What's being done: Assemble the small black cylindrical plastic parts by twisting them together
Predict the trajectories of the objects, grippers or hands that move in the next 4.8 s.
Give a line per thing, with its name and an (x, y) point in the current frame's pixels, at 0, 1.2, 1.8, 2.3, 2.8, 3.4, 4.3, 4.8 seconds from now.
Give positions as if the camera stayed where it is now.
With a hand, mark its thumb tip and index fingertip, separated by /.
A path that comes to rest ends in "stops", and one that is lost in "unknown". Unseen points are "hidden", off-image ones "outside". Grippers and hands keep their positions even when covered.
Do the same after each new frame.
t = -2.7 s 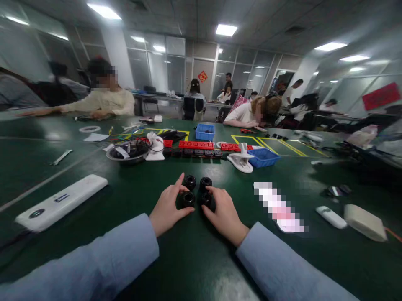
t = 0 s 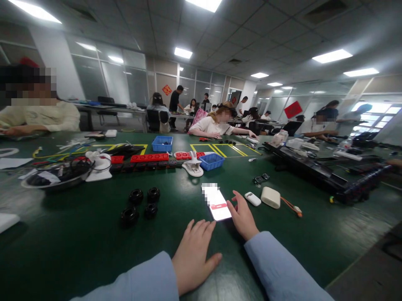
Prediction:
black cylindrical plastic part: (136, 196) (136, 196) (136, 196) (136, 196) (136, 196) (136, 189) (127, 189) (70, 216)
left hand: (219, 254)/(217, 225) (178, 271)/(189, 235) (122, 231)/(124, 212) (131, 210)/(133, 202) (132, 213)/(133, 200) (135, 187)/(141, 181) (131, 192)/(136, 185) (77, 222)/(86, 210)
right hand: (229, 201)/(233, 191) (210, 219)/(216, 202) (142, 214)/(140, 204) (145, 204)/(143, 196) (145, 207)/(146, 192) (146, 202)/(151, 190) (152, 200)/(155, 190) (153, 200)/(157, 191)

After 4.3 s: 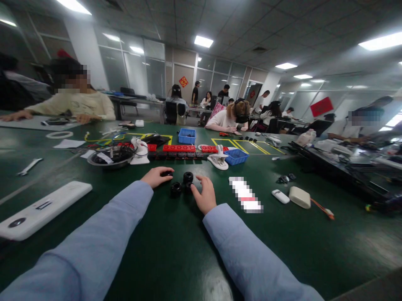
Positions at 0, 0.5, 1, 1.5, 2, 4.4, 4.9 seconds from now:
black cylindrical plastic part: (166, 174) (129, 191) (149, 252) (189, 264) (183, 238) (177, 288) (196, 242)
left hand: (173, 177)/(174, 171) (141, 196)/(141, 187) (158, 267)/(164, 240) outside/(195, 252) (188, 253)/(187, 237) unknown
right hand: (193, 185)/(195, 178) (195, 186)/(196, 178) (201, 197)/(202, 189) (201, 224)/(196, 218) (171, 252)/(180, 229) outside/(170, 276) (188, 247)/(190, 239)

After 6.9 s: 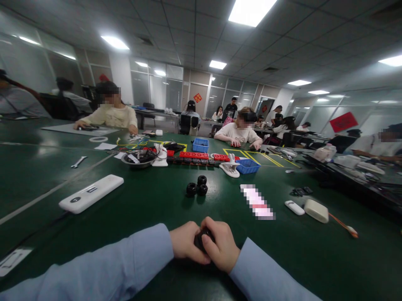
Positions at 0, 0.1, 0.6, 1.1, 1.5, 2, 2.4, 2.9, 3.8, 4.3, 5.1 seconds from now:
black cylindrical plastic part: (203, 239) (203, 239) (202, 228) (205, 228) (206, 224) (205, 226) (205, 230) (203, 223) (201, 218) (201, 221) (202, 222)
left hand: (205, 262)/(204, 255) (204, 265)/(204, 256) (207, 237)/(201, 227) (208, 243)/(203, 240) (209, 237)/(206, 233) (207, 239)/(204, 237) (206, 252)/(207, 246) (209, 236)/(204, 229) (210, 222)/(203, 221) (204, 214)/(202, 222) (208, 237)/(205, 217)
right hand: (202, 234)/(201, 236) (202, 235)/(201, 237) (202, 218)/(205, 221) (201, 223)/(204, 225) (203, 223)/(205, 219) (201, 222)/(203, 223) (200, 233)/(202, 228) (216, 210)/(210, 202) (204, 219)/(203, 216) (203, 228)/(197, 213) (203, 222)/(207, 220)

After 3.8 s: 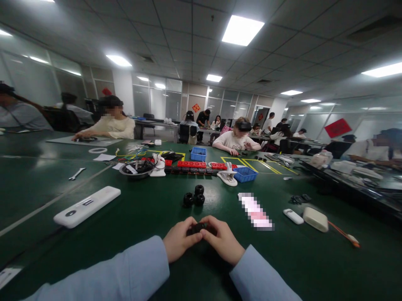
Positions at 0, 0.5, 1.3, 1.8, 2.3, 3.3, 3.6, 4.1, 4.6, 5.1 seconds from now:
left hand: (205, 233)/(199, 233) (199, 226)/(198, 233) (204, 250)/(201, 229) (202, 236)/(201, 234) (204, 244)/(201, 226) (203, 233)/(201, 229) (202, 239)/(199, 226) (204, 236)/(201, 230) (201, 231)/(201, 229) (204, 239)/(200, 225)
right hand: (200, 231)/(199, 227) (198, 240)/(192, 224) (199, 234)/(203, 231) (200, 233)/(199, 223) (203, 223)/(204, 230) (204, 226)/(198, 215) (204, 222)/(205, 228) (202, 228)/(201, 226) (204, 226)/(200, 217) (202, 227)/(203, 230)

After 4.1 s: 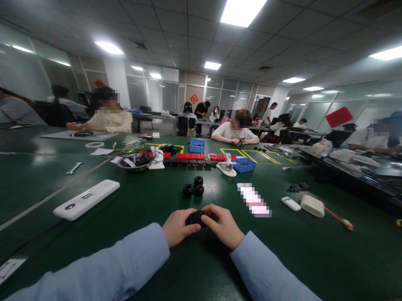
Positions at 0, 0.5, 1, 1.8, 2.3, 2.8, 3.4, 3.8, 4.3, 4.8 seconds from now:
left hand: (203, 224)/(200, 219) (200, 219)/(201, 218) (203, 227)/(199, 214) (201, 221)/(200, 212) (202, 228)/(201, 215) (200, 218)/(198, 211) (200, 220)/(197, 217) (199, 225)/(196, 212) (201, 221)/(197, 216) (200, 226)/(199, 212)
right hand: (201, 216)/(200, 215) (203, 215)/(199, 206) (201, 216)/(202, 219) (205, 207)/(204, 215) (202, 216)/(202, 219) (204, 210)/(202, 206) (201, 218)/(196, 208) (204, 208)/(203, 217) (199, 219)/(199, 215) (206, 206)/(207, 220)

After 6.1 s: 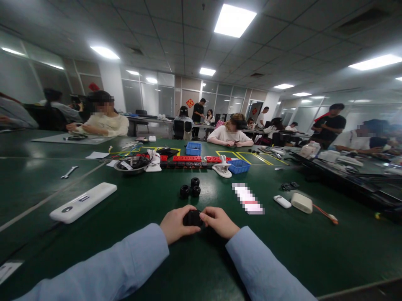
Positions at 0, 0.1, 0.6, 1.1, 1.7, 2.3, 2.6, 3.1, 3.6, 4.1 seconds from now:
left hand: (198, 229)/(197, 213) (198, 229)/(196, 214) (197, 217)/(194, 215) (197, 228)/(195, 214) (197, 227)/(196, 214) (197, 222)/(196, 213) (197, 228)/(198, 210) (196, 216)/(195, 211) (196, 224)/(195, 209) (196, 216)/(194, 210)
right hand: (198, 213)/(203, 222) (197, 216)/(201, 220) (196, 221)/(195, 207) (197, 214)/(201, 221) (200, 210)/(201, 220) (197, 221)/(196, 212) (199, 211)/(202, 220) (198, 221)/(193, 205) (199, 212)/(200, 218) (199, 213)/(197, 206)

